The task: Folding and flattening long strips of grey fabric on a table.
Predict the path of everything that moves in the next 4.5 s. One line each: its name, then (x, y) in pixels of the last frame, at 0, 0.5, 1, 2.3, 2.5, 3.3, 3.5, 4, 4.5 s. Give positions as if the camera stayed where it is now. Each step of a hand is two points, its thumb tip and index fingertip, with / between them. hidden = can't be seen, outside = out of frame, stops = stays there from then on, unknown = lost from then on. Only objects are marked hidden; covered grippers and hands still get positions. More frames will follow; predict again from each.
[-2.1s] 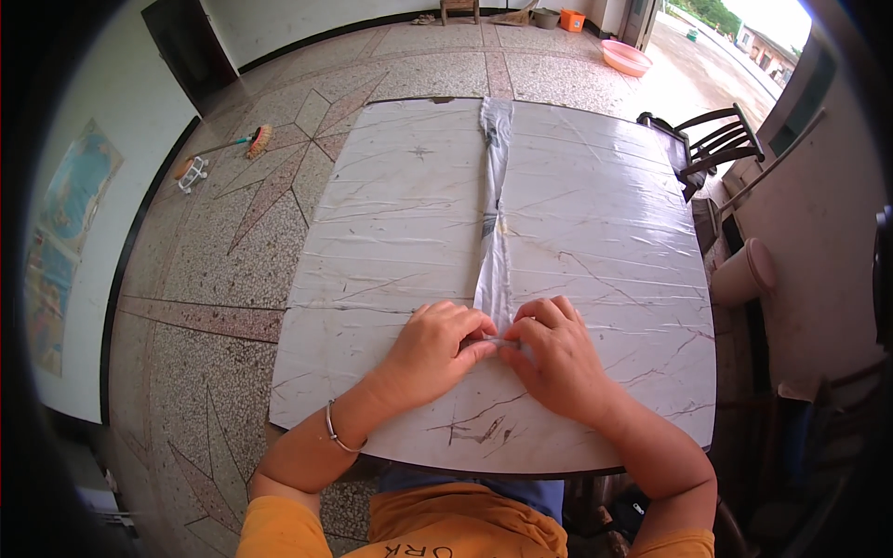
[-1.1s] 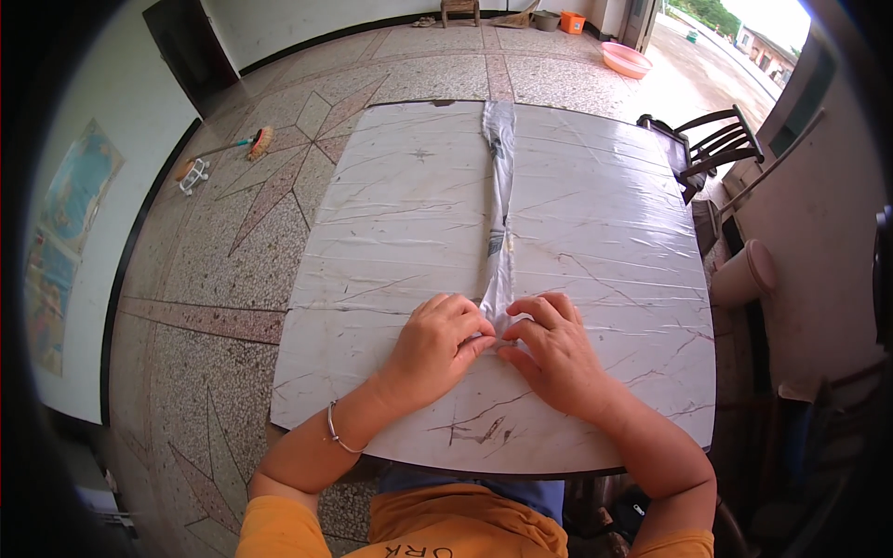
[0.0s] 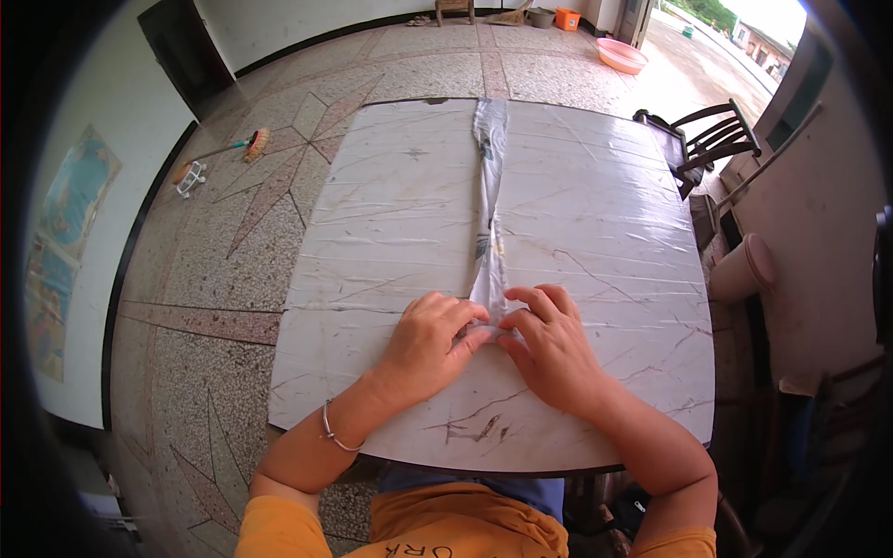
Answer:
long grey patterned fabric strip: (488, 227) (489, 227) (494, 226) (493, 228) (492, 228) (495, 227) (498, 228) (497, 226) (491, 205)
left hand: (486, 336)/(481, 327) (483, 338)/(478, 322) (480, 340)/(479, 325) (484, 346)/(485, 332) (486, 346)/(484, 334) (479, 343)/(478, 326) (481, 342)/(479, 328) (489, 351)/(491, 333) (502, 379)/(506, 363)
right hand: (508, 344)/(506, 323) (504, 341)/(506, 323) (503, 341)/(507, 324) (501, 345)/(507, 328) (503, 344)/(506, 331) (500, 340)/(505, 320) (500, 345)/(504, 323) (504, 337)/(503, 323) (482, 282)/(478, 247)

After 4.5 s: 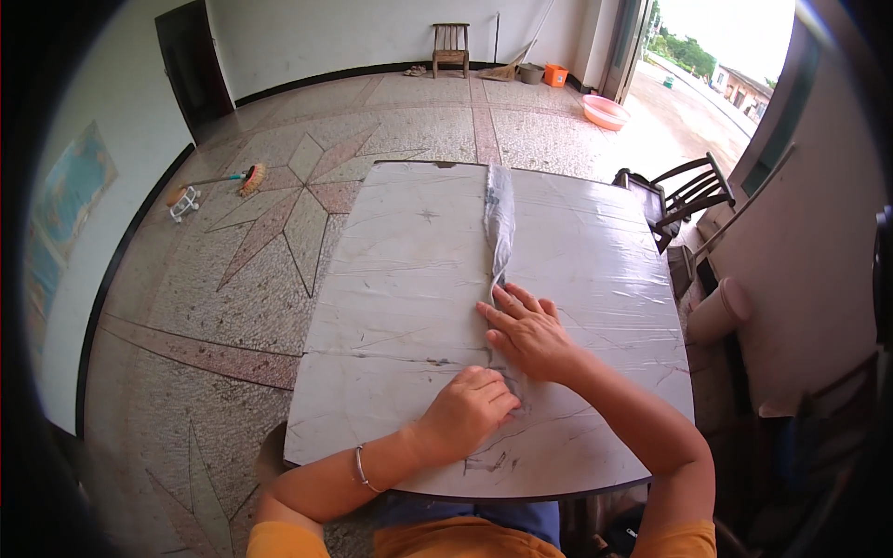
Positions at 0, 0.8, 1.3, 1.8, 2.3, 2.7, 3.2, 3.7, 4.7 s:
long grey patterned fabric strip: (500, 268) (513, 288) (521, 283) (492, 279) (487, 277) (488, 277) (485, 287) (497, 288) (494, 289)
left hand: (508, 419)/(513, 405) (504, 429)/(516, 418) (517, 438)/(506, 431) (518, 436)/(517, 424) (513, 439)/(519, 427) (517, 430)/(515, 418) (511, 428)/(511, 416) (511, 426)/(515, 414) (499, 417)/(497, 408)
right hand: (489, 335)/(484, 304) (524, 189)/(521, 183) (514, 176)/(522, 171) (442, 181)/(451, 170) (482, 200)/(480, 194) (489, 354)/(487, 307) (497, 297)/(502, 255) (517, 320)/(517, 285) (527, 392)/(514, 388)

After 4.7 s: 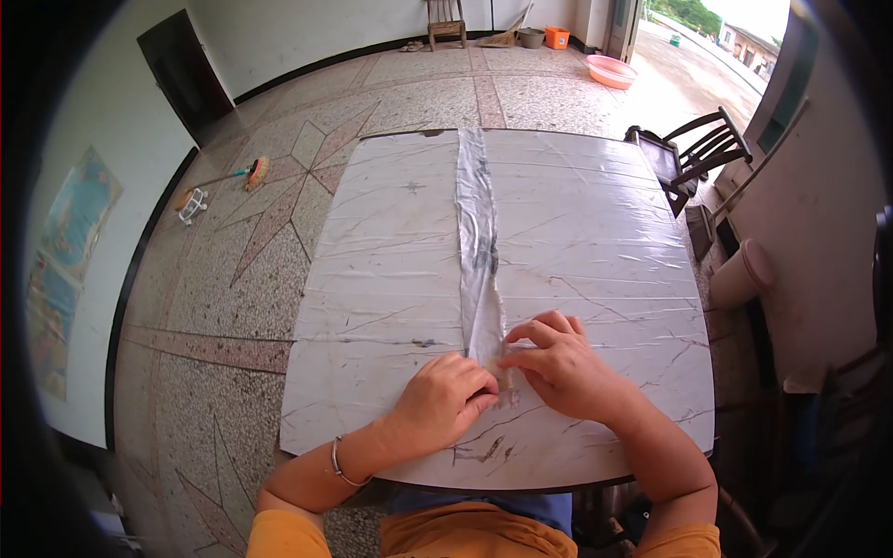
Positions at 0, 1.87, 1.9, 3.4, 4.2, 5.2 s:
right hand: (522, 372)/(507, 368) (509, 356)/(495, 329) (508, 356)/(495, 329) (503, 345)/(501, 317) stops

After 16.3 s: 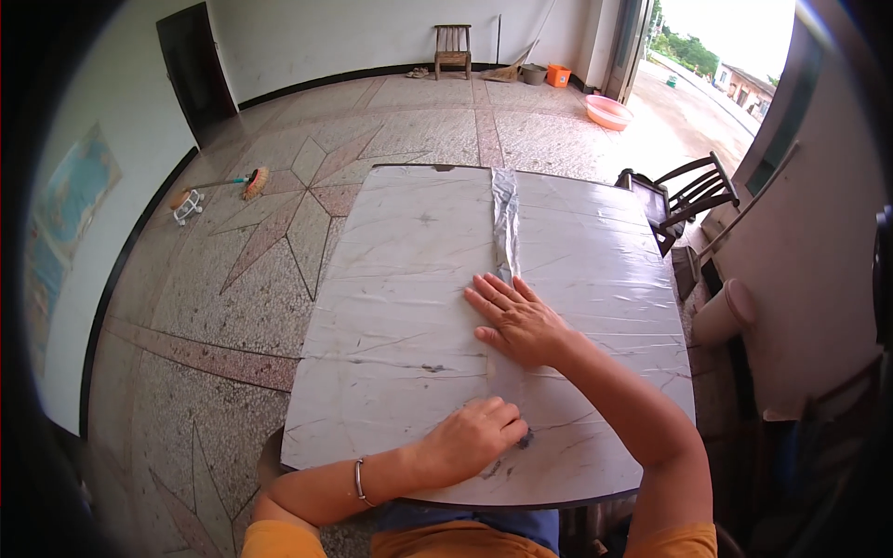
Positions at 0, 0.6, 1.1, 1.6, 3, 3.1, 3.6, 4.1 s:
long grey patterned fabric strip: (507, 271) (504, 305) (499, 288) (508, 293) stops
left hand: (505, 439)/(517, 431) (512, 440)/(517, 431) (513, 427)/(512, 419) (509, 435)/(515, 422) (502, 406)/(503, 396) (500, 403)/(500, 393) (495, 415)/(500, 397) (495, 400)/(498, 384)
right hand: (475, 332)/(472, 289) (487, 282)/(496, 248) (506, 340)/(504, 295) unknown

